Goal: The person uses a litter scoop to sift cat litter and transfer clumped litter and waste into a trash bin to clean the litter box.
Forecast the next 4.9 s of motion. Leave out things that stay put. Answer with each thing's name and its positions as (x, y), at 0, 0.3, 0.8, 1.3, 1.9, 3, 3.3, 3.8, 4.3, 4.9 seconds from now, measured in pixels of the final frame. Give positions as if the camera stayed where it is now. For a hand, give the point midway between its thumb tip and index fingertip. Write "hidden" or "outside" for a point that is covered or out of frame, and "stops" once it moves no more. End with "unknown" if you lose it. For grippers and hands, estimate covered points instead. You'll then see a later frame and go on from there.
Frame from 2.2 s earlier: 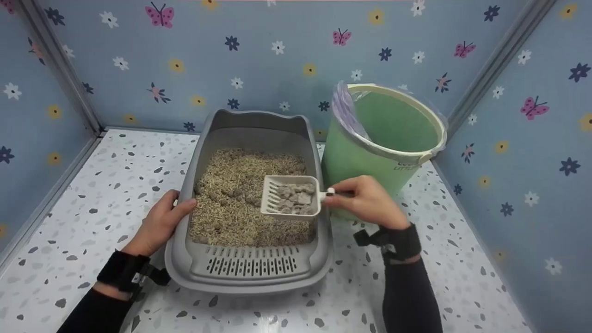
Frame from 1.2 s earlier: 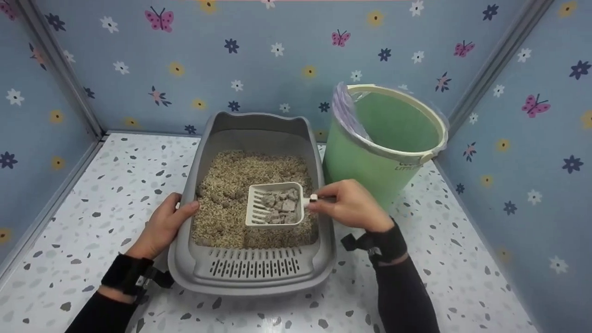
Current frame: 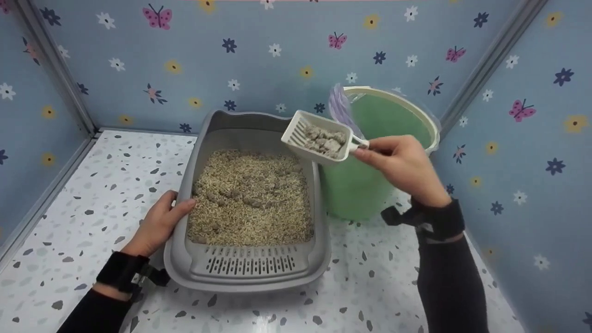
white slotted litter scoop: (319, 138) (358, 104) (382, 102) (381, 112) (384, 107) (330, 115) (305, 143) (291, 180) (298, 199) (294, 200)
right hand: (346, 150) (382, 123) (398, 119) (402, 122) (418, 116) (362, 123) (330, 145) (313, 167) (301, 167) (294, 162)

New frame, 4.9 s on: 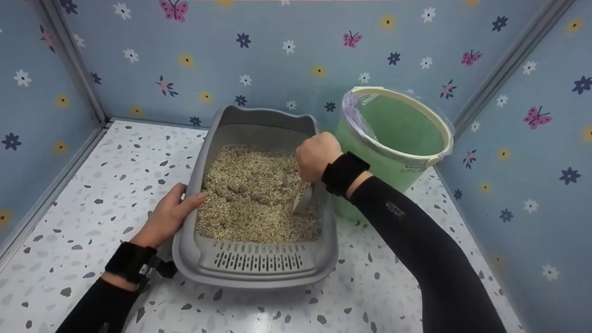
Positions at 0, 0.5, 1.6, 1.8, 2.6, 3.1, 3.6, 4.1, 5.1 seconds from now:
white slotted litter scoop: (303, 198) (295, 194) (268, 193) (263, 194) (241, 195) (232, 194) (232, 192) (230, 189) (227, 184)
right hand: (304, 160) (302, 160) (284, 173) (279, 176) (260, 187) (251, 189) stops

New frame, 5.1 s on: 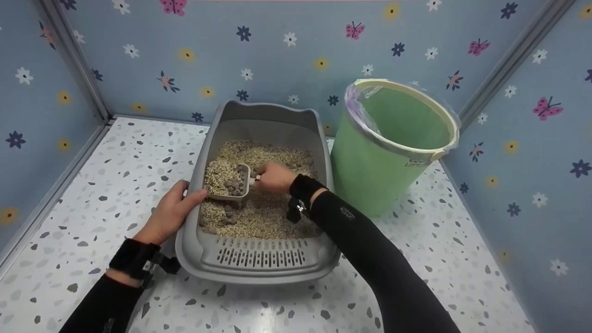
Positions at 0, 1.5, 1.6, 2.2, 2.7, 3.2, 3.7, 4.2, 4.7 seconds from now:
white slotted litter scoop: (229, 180) (228, 182) (228, 181) (233, 170) (257, 150) (271, 156) (282, 167) (286, 166) (291, 166)
right hand: (252, 183) (250, 183) (249, 184) (256, 175) (280, 163) (292, 171) (304, 181) (307, 179) (314, 177)

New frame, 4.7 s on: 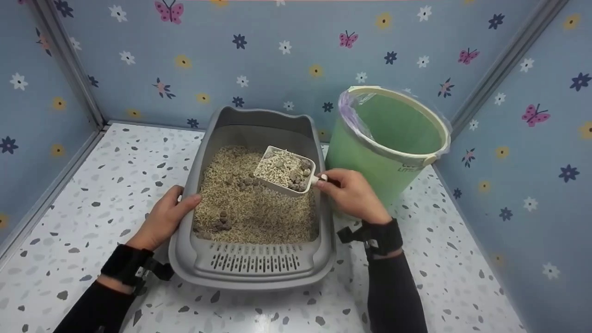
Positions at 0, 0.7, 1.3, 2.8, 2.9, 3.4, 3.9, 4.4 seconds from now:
white slotted litter scoop: (286, 171) (285, 169) (295, 179) (292, 176) (290, 176) (279, 183) (290, 176) (289, 178)

